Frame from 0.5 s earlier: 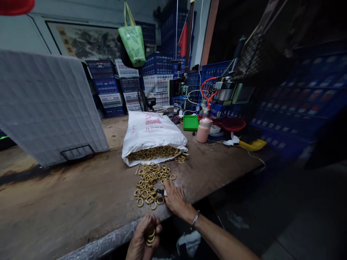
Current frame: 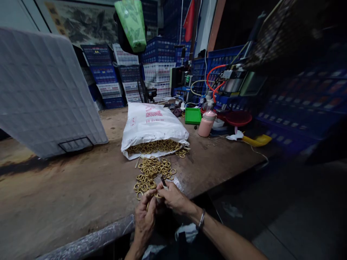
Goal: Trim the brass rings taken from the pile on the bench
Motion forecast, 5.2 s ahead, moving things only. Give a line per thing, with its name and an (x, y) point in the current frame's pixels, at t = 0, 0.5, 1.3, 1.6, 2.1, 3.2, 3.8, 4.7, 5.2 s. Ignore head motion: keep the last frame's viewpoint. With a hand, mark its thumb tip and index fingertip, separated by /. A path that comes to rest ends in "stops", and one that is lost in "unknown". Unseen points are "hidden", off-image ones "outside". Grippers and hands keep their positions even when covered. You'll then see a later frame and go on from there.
small black trimming knife with white-wrapped handle: (164, 183) (164, 180) (162, 192) (160, 194) (164, 186) (161, 187) (162, 184) (162, 184) (154, 184)
handful of brass rings: (151, 212) (151, 198) (153, 197) (151, 197) (144, 209) (148, 200) (151, 199) (148, 225) (143, 220)
right hand: (159, 192)/(159, 192) (158, 184)/(158, 190) (161, 194)/(159, 195) (164, 199)/(157, 195) (165, 189)/(164, 187) (156, 188)/(158, 195) (158, 184)/(158, 191) (167, 187)/(163, 184) (160, 187)/(158, 184)

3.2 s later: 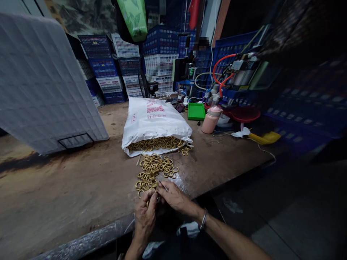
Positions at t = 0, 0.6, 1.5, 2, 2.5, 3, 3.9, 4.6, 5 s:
small black trimming knife with white-wrapped handle: (163, 186) (165, 184) (164, 183) (156, 183) (168, 176) (165, 181) (163, 180) (159, 188) (167, 181)
handful of brass rings: (150, 201) (153, 199) (150, 227) (145, 221) (150, 206) (149, 192) (152, 195) (150, 193) (141, 203)
left hand: (158, 193)/(158, 193) (155, 191)/(156, 199) (154, 207)/(157, 215) (146, 204)/(150, 205) (152, 192)/(152, 194) (155, 184)/(157, 188) (154, 187)/(155, 192) (153, 188)/(153, 194) (143, 185)/(146, 189)
right hand: (158, 187)/(160, 195) (160, 183)/(160, 190) (169, 185)/(166, 183) (162, 186)/(160, 183) (169, 179)/(166, 177) (160, 181)/(159, 184) (158, 180)/(159, 188) (166, 190)/(159, 187) (169, 183)/(166, 182)

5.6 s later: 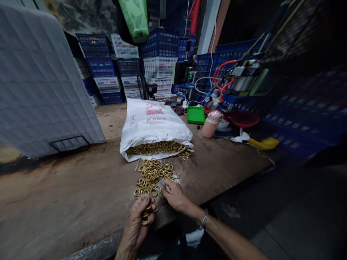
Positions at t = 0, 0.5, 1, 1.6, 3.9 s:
small black trimming knife with white-wrapped handle: (166, 187) (166, 183) (163, 187) (159, 202) (168, 203)
handful of brass rings: (146, 214) (150, 207) (154, 206) (150, 210) (160, 212)
left hand: (149, 198)/(150, 198) (159, 200)/(161, 199) (157, 198)/(158, 204) (156, 202)/(156, 205) (164, 209)/(162, 206)
right hand: (165, 191)/(163, 191) (159, 191)/(160, 193) (158, 190)/(161, 198) (167, 207)/(160, 203) (163, 209)/(161, 202)

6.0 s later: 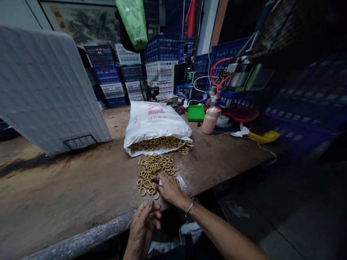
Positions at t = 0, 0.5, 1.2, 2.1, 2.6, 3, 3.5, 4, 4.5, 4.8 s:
small black trimming knife with white-wrapped handle: (157, 181) (160, 182) (162, 184) (158, 200) (157, 199) (160, 192) (160, 189) (151, 178) (157, 175) (162, 176)
handful of brass rings: (150, 209) (150, 207) (150, 200) (150, 203) (150, 204) (152, 203) (153, 209) (138, 218) (142, 202) (145, 187)
left hand: (151, 203)/(153, 205) (150, 195)/(152, 196) (159, 195)/(159, 195) (152, 197)/(153, 200) (153, 198)/(152, 203) (152, 199)/(153, 204) (152, 205)/(153, 211) (140, 200)/(143, 197) (144, 188)/(146, 190) (149, 180)/(149, 181)
right hand: (161, 185)/(159, 181) (165, 187)/(159, 183) (156, 187)/(158, 194) (163, 203)/(157, 200) (162, 201)/(157, 197) (167, 198)/(160, 194) (167, 194)/(162, 192) (153, 180)/(152, 177) (158, 178)/(156, 177) (162, 178)/(160, 178)

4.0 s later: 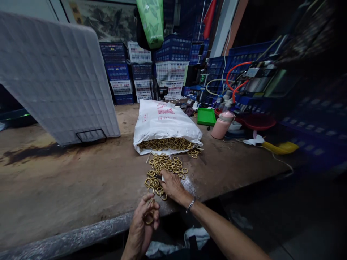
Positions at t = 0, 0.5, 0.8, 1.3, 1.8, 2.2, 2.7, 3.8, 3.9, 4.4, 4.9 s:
small black trimming knife with white-wrapped handle: (160, 178) (165, 175) (171, 177) (167, 179) (174, 174) (172, 173) (171, 174) (166, 182) (170, 174) (164, 152) (162, 152)
handful of brass rings: (149, 217) (152, 202) (155, 187) (155, 187) (155, 184) (156, 184) (158, 188) (159, 187) (163, 192) (151, 196) (154, 189)
left hand: (151, 199)/(153, 196) (155, 187)/(156, 190) (159, 179)/(159, 181) (158, 179)/(156, 178) (161, 177)/(160, 176) (162, 178)/(162, 183) (163, 181)/(164, 184) (165, 185)/(163, 190) (165, 185)/(164, 192) (155, 182)/(157, 182) (155, 175)/(156, 183)
right hand: (162, 180)/(160, 177) (166, 178)/(164, 177) (171, 179)/(169, 179) (172, 182)/(167, 180) (169, 177)/(169, 179) (166, 175)/(167, 179) (164, 176)/(167, 181) (173, 185)/(168, 182) (177, 178)/(172, 175) (166, 155)/(165, 153) (166, 155)/(163, 154)

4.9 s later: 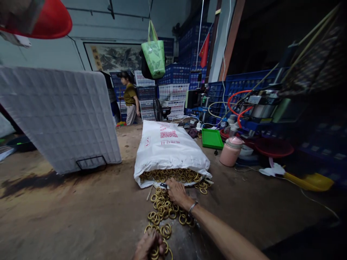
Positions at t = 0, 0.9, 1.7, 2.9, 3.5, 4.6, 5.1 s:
small black trimming knife with white-wrapped handle: (165, 186) (167, 230) (168, 252) (172, 259) outside (190, 214) (193, 208)
handful of brass rings: (155, 251) (151, 253) outside outside outside outside outside
left hand: (156, 229)/(157, 238) (157, 238)/(156, 247) outside (165, 258)/outside (168, 259)/outside outside outside
right hand: (170, 189)/(167, 187) (155, 236)/(159, 242) (156, 259)/outside outside/(167, 259) outside (198, 223)/(191, 216) (198, 214)/(196, 210)

